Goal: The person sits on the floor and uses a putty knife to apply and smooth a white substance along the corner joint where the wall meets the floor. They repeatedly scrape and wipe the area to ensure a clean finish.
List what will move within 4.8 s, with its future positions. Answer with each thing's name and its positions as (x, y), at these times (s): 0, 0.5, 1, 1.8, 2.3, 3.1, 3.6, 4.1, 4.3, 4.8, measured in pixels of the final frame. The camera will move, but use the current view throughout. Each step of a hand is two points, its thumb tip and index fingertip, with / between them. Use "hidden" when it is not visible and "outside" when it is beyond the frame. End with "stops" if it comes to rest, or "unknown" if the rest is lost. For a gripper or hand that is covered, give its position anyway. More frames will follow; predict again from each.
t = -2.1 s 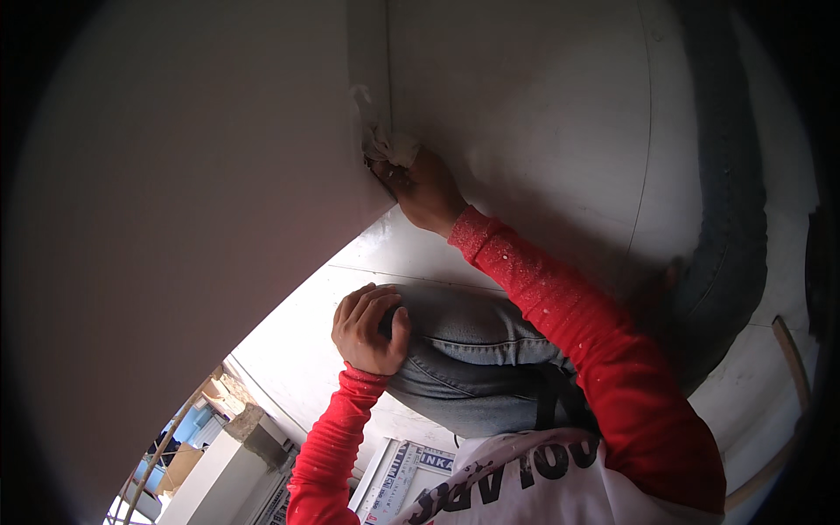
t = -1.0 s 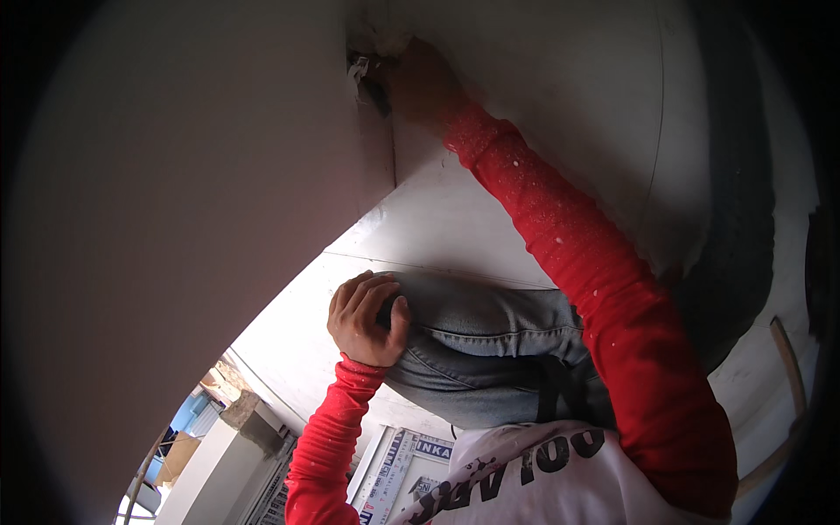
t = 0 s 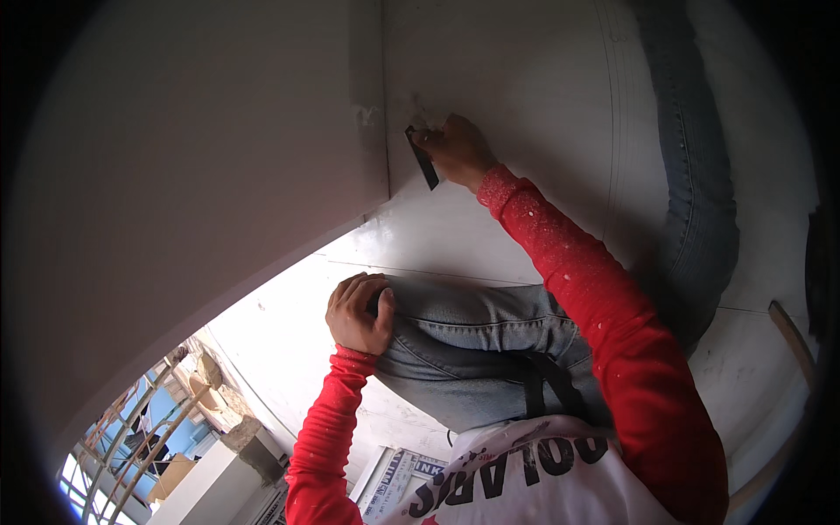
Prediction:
black putty knife: (423, 159) (609, 163) (574, 149) (552, 86) (576, 134) (525, 185) (394, 162) (376, 122) (376, 132) (383, 189)
crumpled white wad: (429, 118) (638, 126) (598, 95) (571, 69) (597, 82) (546, 142) (414, 124) (397, 95) (396, 102) (395, 157)
left hand: (390, 291)/(386, 285) (385, 120)/(380, 116) (343, 125)/(336, 128) (310, 113)/(310, 109) (413, 215)/(421, 207) (384, 294)/(378, 286) (388, 294)/(382, 287) stops
right hand: (416, 133)/(422, 135) (610, 134)/(606, 133) (582, 113)/(577, 107) (560, 95)/(560, 90) (585, 105)/(576, 99) (524, 164)/(522, 159) (390, 143)/(392, 143) (366, 112)/(372, 104) (365, 120)/(373, 119) (372, 165)/(371, 154)

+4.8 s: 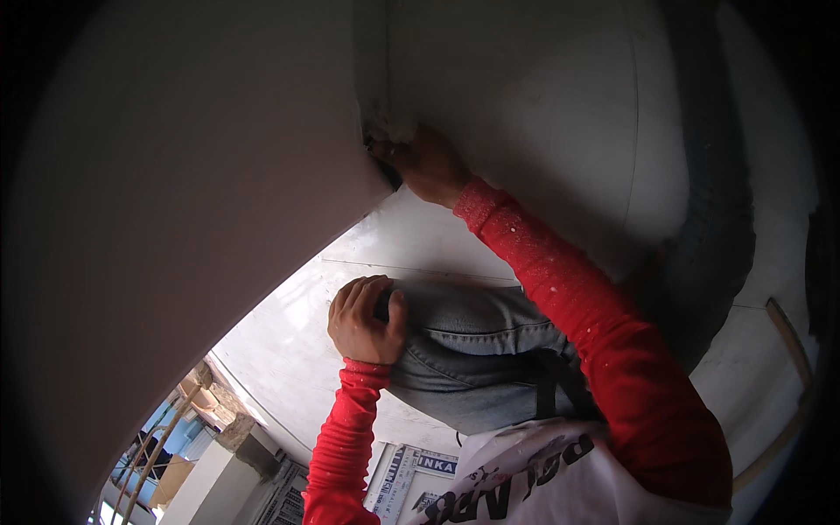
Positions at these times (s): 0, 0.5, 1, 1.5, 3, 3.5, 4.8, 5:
black putty knife: (383, 164) (378, 159) (382, 102) (381, 178) (381, 82) (377, 147) (364, 134) (366, 78)
crumpled white wad: (398, 127) (398, 128) (405, 75) (400, 139) (403, 49) (396, 113) (390, 111) (395, 55)
right hand: (371, 136)/(368, 125) (369, 134)/(371, 111) (378, 114)/(373, 103) (369, 139)/(363, 127) (373, 93)/(370, 83) (370, 117)/(365, 105) (361, 118)/(365, 90) (360, 78)/(366, 72)

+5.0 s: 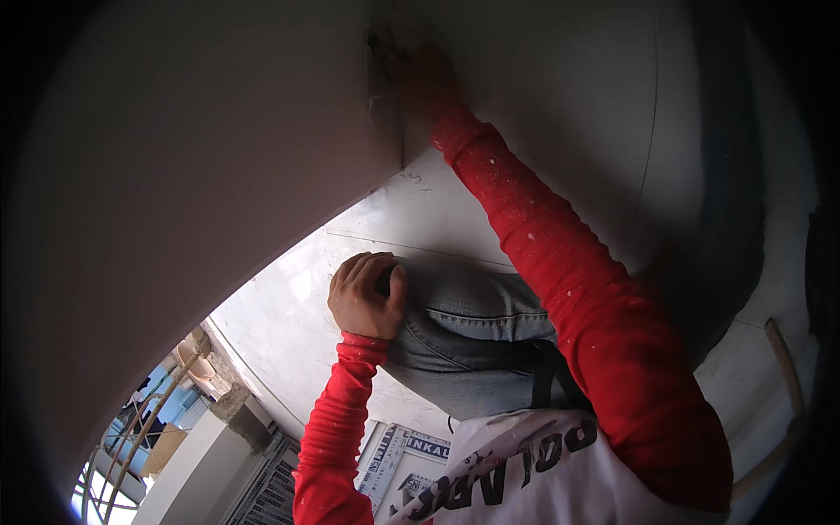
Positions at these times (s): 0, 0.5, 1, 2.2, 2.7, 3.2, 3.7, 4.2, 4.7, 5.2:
black putty knife: (378, 58) (383, 31) (380, 63) (385, 164) (584, 165) (604, 198) (579, 199) (609, 221) (658, 253) (665, 237)
crumpled white wad: (408, 37) (409, 12) (407, 42) (409, 139) (623, 133) (633, 164) (609, 162) (642, 177) (684, 206) (691, 196)
right hand: (372, 58)/(378, 52) (384, 31)/(387, 27) (383, 54)/(384, 58) (382, 143)/(381, 136) (590, 140)/(586, 133) (612, 172)/(608, 158) (589, 172)/(587, 161) (621, 191)/(613, 181) (674, 226)/(654, 201) (680, 208)/(663, 186)

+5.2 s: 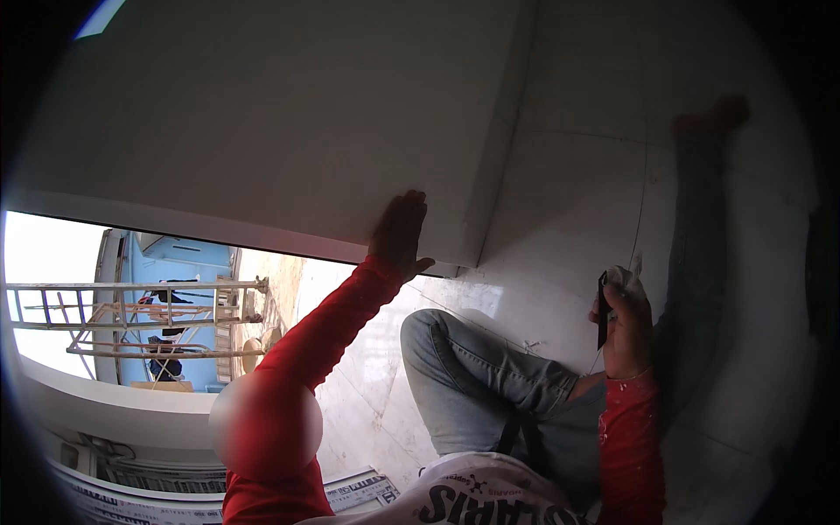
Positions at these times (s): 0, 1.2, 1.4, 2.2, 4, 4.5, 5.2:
black putty knife: (602, 310) (608, 293) (603, 293) (622, 243) (717, 473) (727, 466) (749, 402)
crumpled white wad: (626, 280) (629, 266) (622, 263) (617, 205) hidden hidden (760, 403)
left hand: (426, 245)/(414, 192) (451, 355)/(445, 329) (451, 387)/(436, 362) (379, 397)/(384, 386) (431, 435)/(410, 431) (420, 420)/(409, 417) (312, 300)/(334, 292)
right hand: (608, 284)/(605, 275) (614, 276)/(613, 264) (608, 277)/(608, 270) (629, 218)/(622, 217) (717, 469)/(713, 483) (720, 468)/(716, 478) (750, 399)/(761, 391)

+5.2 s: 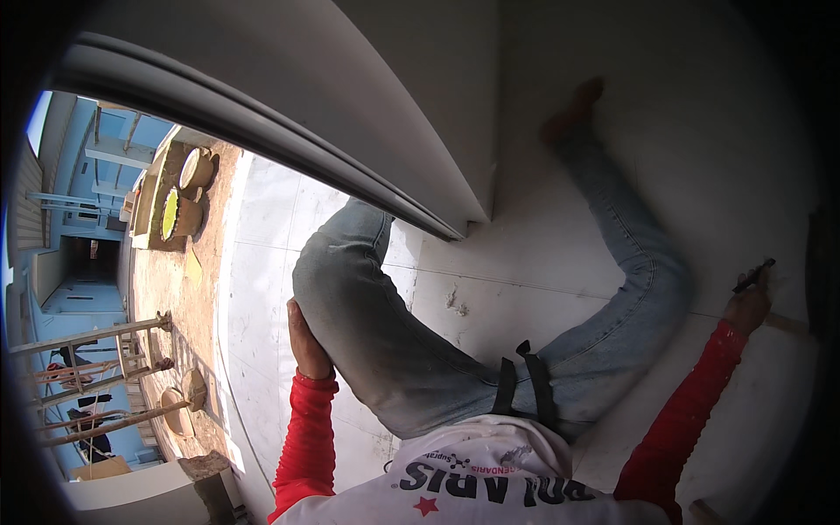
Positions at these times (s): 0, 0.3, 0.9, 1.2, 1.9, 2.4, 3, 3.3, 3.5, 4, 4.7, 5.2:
black putty knife: (752, 276) (614, 240) (519, 219) (496, 202) (483, 187) (481, 222) (478, 223) (480, 203) (484, 194) (485, 184) (487, 189) (482, 198)
crumpled white wad: (760, 273) (640, 224) (540, 194) (517, 183) (500, 178) (497, 208) (494, 208) (496, 186) (502, 181) (502, 169) (505, 176) (500, 184)
left hand: (286, 306)/(315, 287) (266, 263)/(262, 232) (246, 234)/(269, 210) (327, 282)/(316, 248) (311, 272)/(297, 244) (313, 270)/(297, 242) (323, 265)/(305, 240) stops
right hand: (753, 272)/(756, 267) (627, 227)/(630, 214) (516, 203)/(521, 200) (498, 185)/(494, 184) (485, 187)/(482, 188) (486, 197)/(482, 195) (482, 199)/(479, 196) (484, 187)/(482, 185) (487, 185)/(484, 183) (487, 177)/(485, 173) (487, 180)/(485, 176) (485, 186)/(482, 179)

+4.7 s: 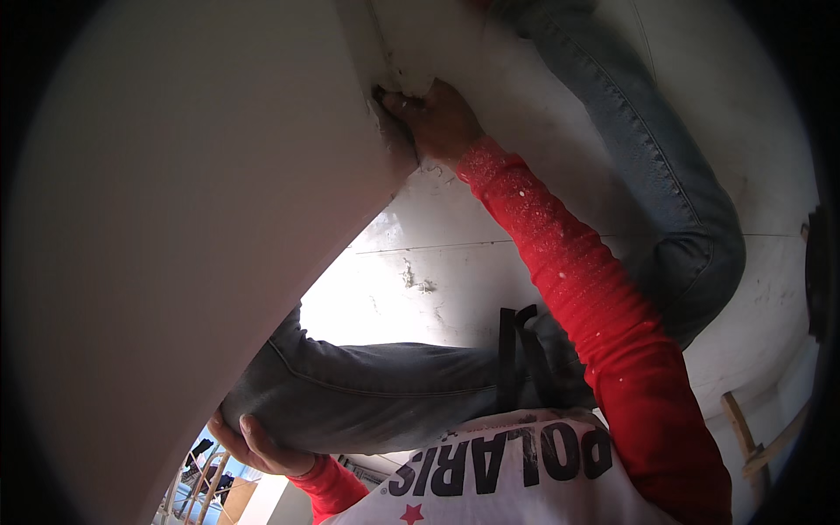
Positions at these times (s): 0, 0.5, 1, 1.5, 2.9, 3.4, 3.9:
black putty knife: (392, 115) (389, 136) (387, 142) (395, 136) (390, 148) (402, 159) (392, 118)
crumpled white wad: (413, 83) (409, 100) (405, 106) (415, 103) (405, 110) (421, 125) (416, 89)
right hand: (384, 105)/(381, 94) (384, 117)/(378, 103) (385, 118)/(384, 110) (388, 123)/(387, 115) (388, 130)/(380, 111) (390, 127)/(388, 120) (389, 119)/(387, 109)

